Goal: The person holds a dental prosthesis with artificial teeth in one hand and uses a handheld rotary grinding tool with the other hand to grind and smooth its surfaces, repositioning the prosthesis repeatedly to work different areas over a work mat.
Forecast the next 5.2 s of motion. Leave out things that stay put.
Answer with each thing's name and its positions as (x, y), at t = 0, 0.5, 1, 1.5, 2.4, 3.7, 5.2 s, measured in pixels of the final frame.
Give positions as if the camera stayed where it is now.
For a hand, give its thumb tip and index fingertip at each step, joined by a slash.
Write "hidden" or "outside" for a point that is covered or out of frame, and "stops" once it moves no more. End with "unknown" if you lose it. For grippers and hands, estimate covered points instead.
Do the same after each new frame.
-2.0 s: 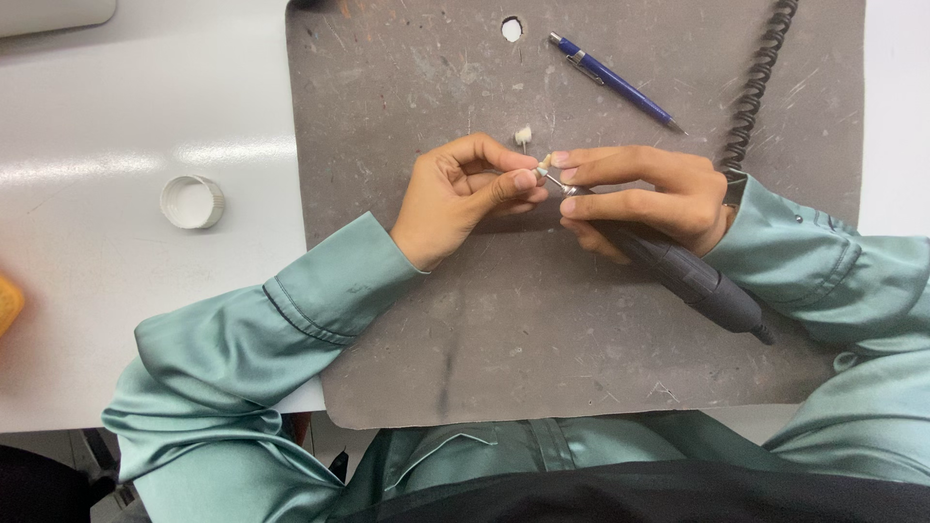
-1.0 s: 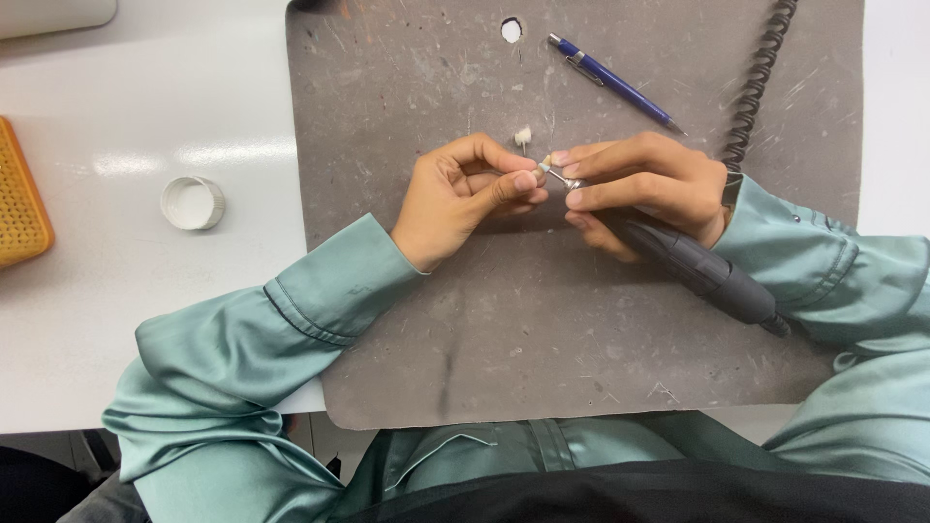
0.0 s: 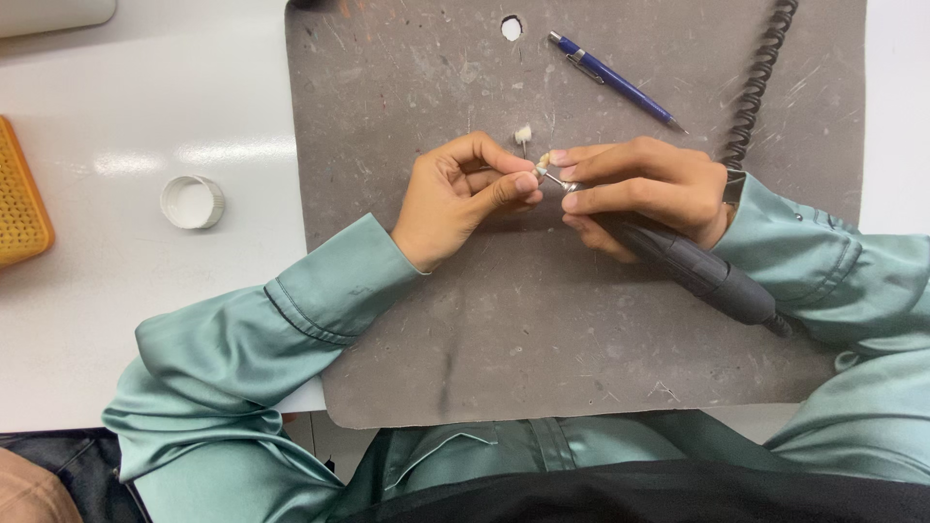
left hand: (519, 180)/(518, 174) (519, 177)/(517, 171) (522, 176)/(531, 155) (520, 179)/(524, 168) (523, 185)/(521, 176) (522, 184)/(517, 174) (513, 163)/(534, 158)
right hand: (572, 222)/(565, 200) (569, 212)/(567, 192) (574, 212)/(583, 191) (578, 211)/(574, 199) (571, 216)/(568, 203) (569, 215)/(566, 202) (577, 208)/(586, 177)

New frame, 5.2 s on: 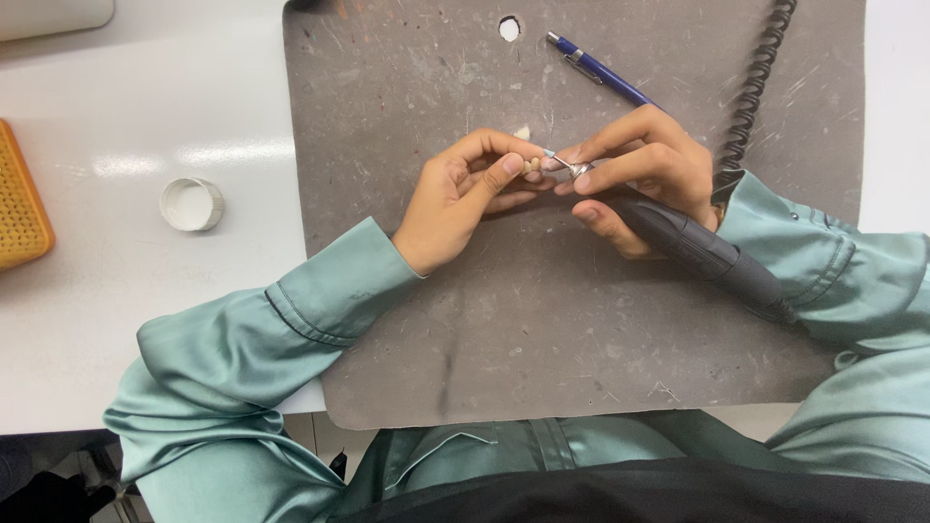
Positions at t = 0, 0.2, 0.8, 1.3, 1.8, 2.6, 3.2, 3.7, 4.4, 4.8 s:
ivory dental bridge prosthesis: (530, 166) (529, 163) (540, 182) (540, 197) (539, 198) (548, 188) (536, 198) (540, 188) (546, 174) (550, 173)
dark gray corded rotary grinding tool: (686, 240) (684, 238) (676, 200) (671, 212) (669, 218) (670, 209) (678, 214) (672, 215) (682, 184) (687, 178)
left hand: (513, 163)/(533, 158) (511, 163)/(534, 157) (528, 193)/(536, 160) (526, 202)/(522, 184) (527, 205)/(523, 185) (531, 209)/(523, 187) (540, 210)/(532, 185) (538, 206)/(525, 198) (521, 186)/(539, 167) (530, 196)/(537, 166)
right hand: (576, 207)/(586, 176) (575, 201)/(588, 170) (570, 189)/(580, 158) (564, 211)/(580, 173) (565, 211)/(578, 180) (566, 196)/(597, 165) (572, 190)/(590, 173) (567, 201)/(583, 174) (576, 167)/(598, 139) (578, 165)/(598, 132)

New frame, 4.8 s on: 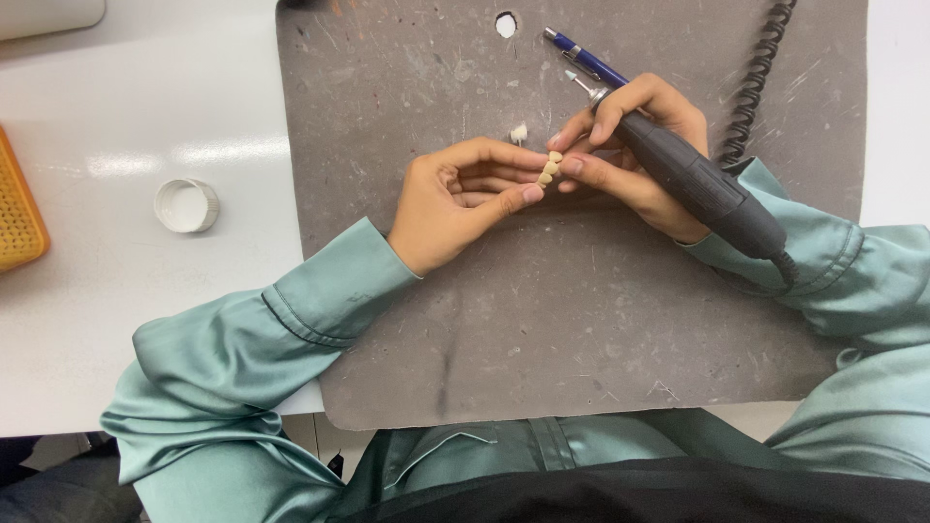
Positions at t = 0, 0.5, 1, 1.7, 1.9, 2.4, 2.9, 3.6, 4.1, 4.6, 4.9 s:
ivory dental bridge prosthesis: (549, 170) (546, 172) (536, 175) (529, 183) (530, 188) (532, 196) stops
dark gray corded rotary grinding tool: (687, 174) (684, 177) (676, 185) (673, 191) (683, 202) (690, 246) (686, 258) stops
left hand: (529, 193)/(536, 163) (529, 201)/(536, 142) (529, 200)/(535, 152) (528, 198)/(513, 166) (528, 203)/(505, 179) (534, 215)/(507, 195) (536, 215)/(504, 201) stops
right hand: (578, 162)/(597, 128) (574, 174)/(594, 134) (568, 184)/(586, 145) (565, 186)/(589, 150) (604, 194)/(590, 155) (594, 215)/(572, 207) (579, 230)/(588, 210) (577, 229)/(583, 212) stops

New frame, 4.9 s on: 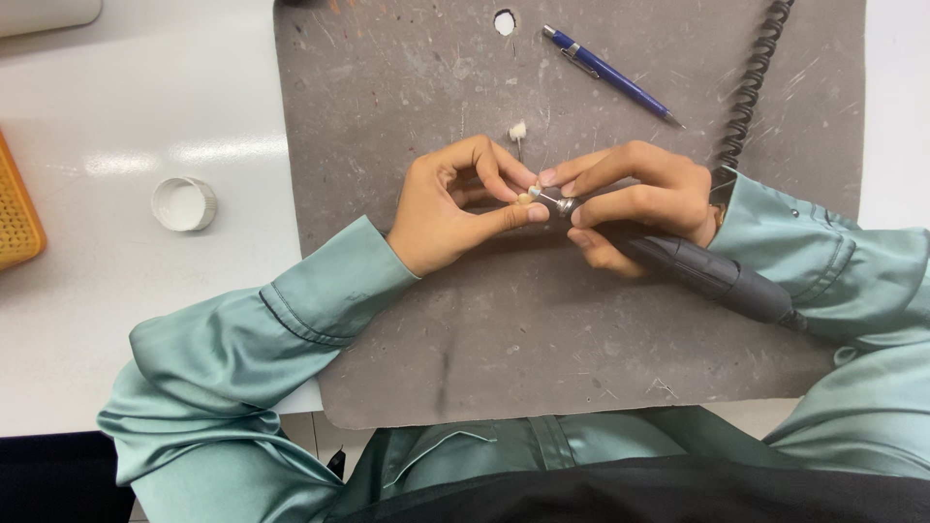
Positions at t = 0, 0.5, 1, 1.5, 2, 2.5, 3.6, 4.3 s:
ivory dental bridge prosthesis: (527, 196) (527, 196) (528, 195) (529, 191) (532, 193) (531, 169) (548, 180) (535, 180)
left hand: (533, 215)/(498, 202) (534, 215)/(501, 207) (532, 213)/(500, 201) (533, 206)/(503, 193) (535, 213)/(499, 198) (530, 209)/(515, 190) (529, 204)/(517, 181) (532, 201)/(526, 181)
right hand: (573, 232)/(578, 214) (573, 237)/(577, 220) (572, 236)/(574, 217) (575, 238)/(577, 215) (582, 229)/(592, 211) (580, 236)/(588, 212) (587, 230)/(614, 208) (574, 235)/(592, 218)

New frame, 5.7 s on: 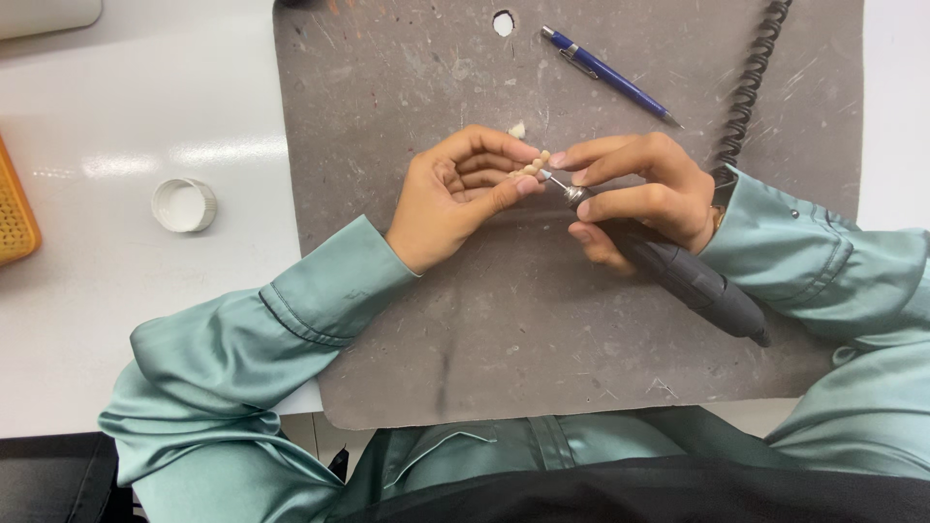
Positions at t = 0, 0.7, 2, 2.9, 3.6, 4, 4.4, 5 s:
left hand: (522, 187)/(526, 155) (522, 194)/(521, 173) stops

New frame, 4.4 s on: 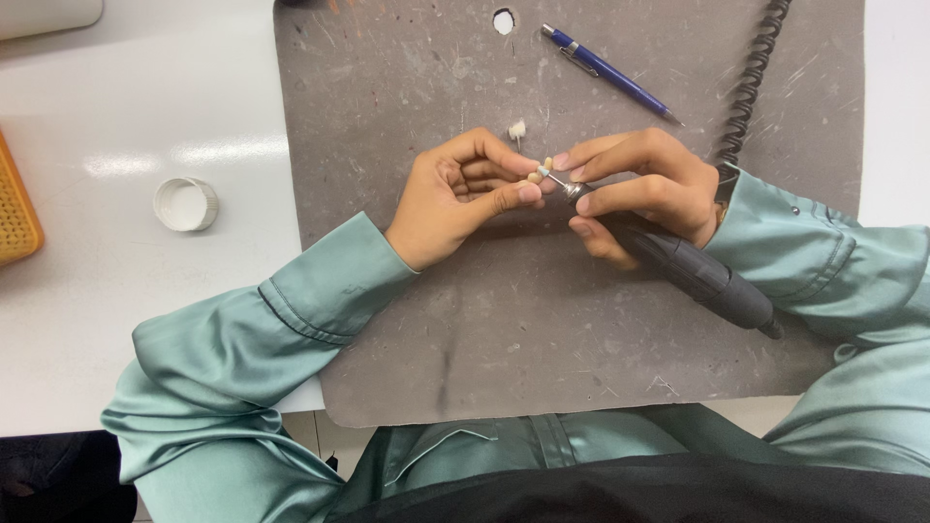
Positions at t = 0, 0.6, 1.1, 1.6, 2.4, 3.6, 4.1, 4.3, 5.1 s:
ivory dental bridge prosthesis: (539, 171) (541, 170) (537, 172) (536, 172) (535, 170) (537, 175) (541, 197) stops
dark gray corded rotary grinding tool: (676, 257) (678, 258) (675, 258) (676, 257) (672, 256) (685, 250) (693, 271) stops
left hand: (524, 192)/(524, 173) (524, 186)/(525, 170) (522, 187)/(523, 171) (520, 188)/(516, 173) (519, 186)/(511, 173) (523, 193)/(511, 179) (527, 215)/(510, 203) stops
right hand: (572, 221)/(587, 202) (571, 221)/(584, 202) (572, 215)/(584, 202) (573, 216)/(591, 198) (572, 215)/(585, 199) (578, 214)/(595, 186) (587, 241)/(601, 214) (584, 244)/(597, 221) (583, 243)/(592, 220)

